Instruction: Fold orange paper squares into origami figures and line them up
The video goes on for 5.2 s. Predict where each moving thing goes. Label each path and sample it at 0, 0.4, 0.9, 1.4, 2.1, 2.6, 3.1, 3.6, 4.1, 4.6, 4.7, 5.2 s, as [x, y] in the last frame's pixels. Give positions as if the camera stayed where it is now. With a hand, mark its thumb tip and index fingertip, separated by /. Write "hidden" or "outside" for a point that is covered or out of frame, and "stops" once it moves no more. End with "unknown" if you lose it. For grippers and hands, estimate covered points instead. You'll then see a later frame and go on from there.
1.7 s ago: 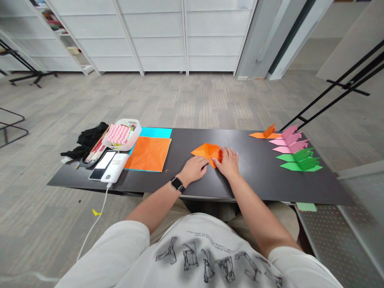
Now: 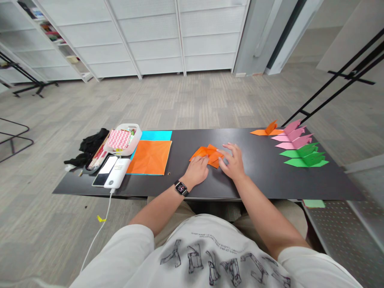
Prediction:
left hand: [206, 167]/[210, 160] [207, 166]/[211, 160] [207, 167]/[211, 161] [207, 166]/[211, 162] [210, 167]/[211, 163] [193, 154]/[197, 153] [201, 160]/[204, 159] [203, 162]/[204, 163] [204, 165]/[206, 161] [202, 162]/[206, 160] [202, 162]/[206, 158] [203, 157]/[207, 150]
right hand: [221, 158]/[218, 150] [218, 159]/[214, 151] [222, 155]/[217, 149] [224, 154]/[219, 148] [213, 161]/[207, 157] [210, 162]/[207, 161] [211, 163]/[206, 162] [211, 163]/[207, 163] [208, 166]/[206, 158] [208, 167]/[206, 163] stops

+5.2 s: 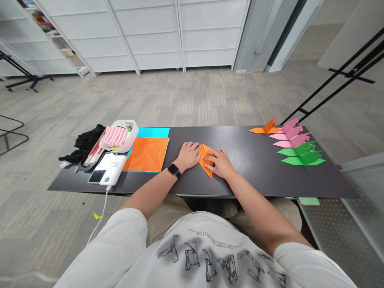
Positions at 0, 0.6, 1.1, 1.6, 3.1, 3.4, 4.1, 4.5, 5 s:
partly folded orange origami paper: [205, 158] [205, 159] [206, 156] [206, 154] [211, 157] [210, 156] [209, 143] [206, 154] [205, 155]
left hand: [200, 154]/[205, 147] [201, 154]/[203, 148] [202, 159]/[204, 156] [207, 172]/[208, 158] [206, 162]/[209, 160] [203, 159]/[205, 151] [199, 144]/[202, 144] [203, 155]/[206, 156] [201, 159]/[204, 157]
right hand: [205, 165]/[203, 161] [205, 165]/[203, 157] [207, 161]/[205, 155] [208, 160]/[205, 155] [218, 153]/[217, 150] [217, 155]/[218, 153] [232, 146]/[232, 142] [227, 148]/[224, 147] [214, 159]/[209, 158]

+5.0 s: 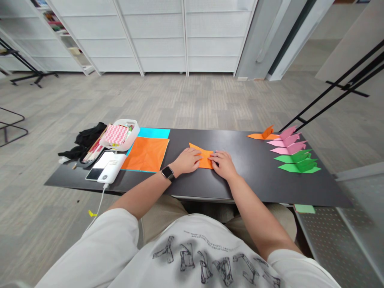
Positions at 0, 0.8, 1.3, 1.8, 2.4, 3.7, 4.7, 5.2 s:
left hand: [199, 161]/[203, 160] [201, 163]/[209, 160] [204, 165]/[208, 163] [204, 168]/[209, 163] [204, 169]/[208, 163] [206, 169]/[209, 163] [204, 163]/[209, 160] [205, 162]/[209, 159]
right hand: [213, 162]/[207, 160] [216, 160]/[209, 157] [214, 159]/[211, 159] [216, 159]/[213, 159] [216, 158]/[213, 156] stops

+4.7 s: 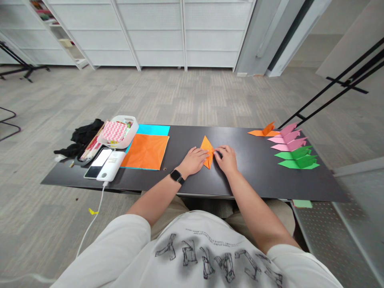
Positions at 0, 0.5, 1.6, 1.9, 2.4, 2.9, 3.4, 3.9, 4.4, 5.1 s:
left hand: [205, 160]/[210, 157] [206, 159]/[210, 156] [208, 164]/[210, 157] [211, 167]/[210, 157] [211, 169]/[210, 156] [210, 169]/[211, 154] [194, 155]/[201, 149] [199, 154]/[203, 153] [196, 154]/[202, 153] [200, 156]/[199, 154]
right hand: [216, 153]/[214, 150] [212, 158]/[212, 152] [210, 168]/[212, 151] [214, 158]/[215, 148] [214, 150]/[223, 142] [214, 152]/[212, 149] [213, 153]/[209, 150] [214, 153]/[209, 150] [211, 155]/[206, 154] [208, 159]/[204, 158]

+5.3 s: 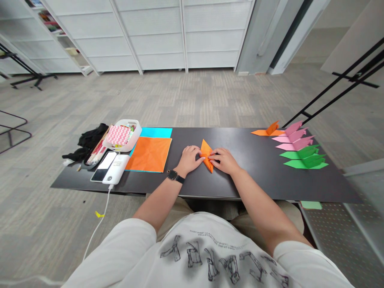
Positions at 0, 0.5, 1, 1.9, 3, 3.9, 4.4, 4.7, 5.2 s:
partly folded orange origami paper: [206, 156] [207, 156] [209, 152] stops
left hand: [203, 158]/[201, 156] [203, 158]/[201, 156] [203, 156]/[206, 155] [205, 161]/[210, 156] [209, 167]/[213, 169] [208, 161]/[207, 155] [209, 166]/[207, 155] [210, 168]/[207, 155] [208, 162]/[206, 152]
right hand: [210, 161]/[207, 159] [210, 161]/[207, 156] [213, 158]/[208, 155] [215, 156]/[210, 151] [214, 156]/[209, 154] stops

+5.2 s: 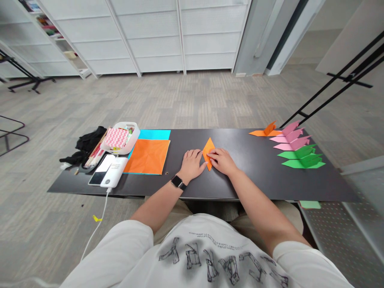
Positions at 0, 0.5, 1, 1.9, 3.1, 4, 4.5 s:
left hand: [206, 163]/[204, 154] [208, 166]/[209, 161] [205, 159]/[206, 159] [205, 157]/[204, 157] [204, 165]/[209, 163] [203, 167]/[208, 164] [204, 164]/[203, 163]
right hand: [211, 159]/[205, 156] [213, 157]/[208, 153] [213, 157]/[211, 152] [213, 158]/[210, 155] [216, 163]/[208, 160] [218, 162]/[210, 160] [219, 159]/[216, 158]

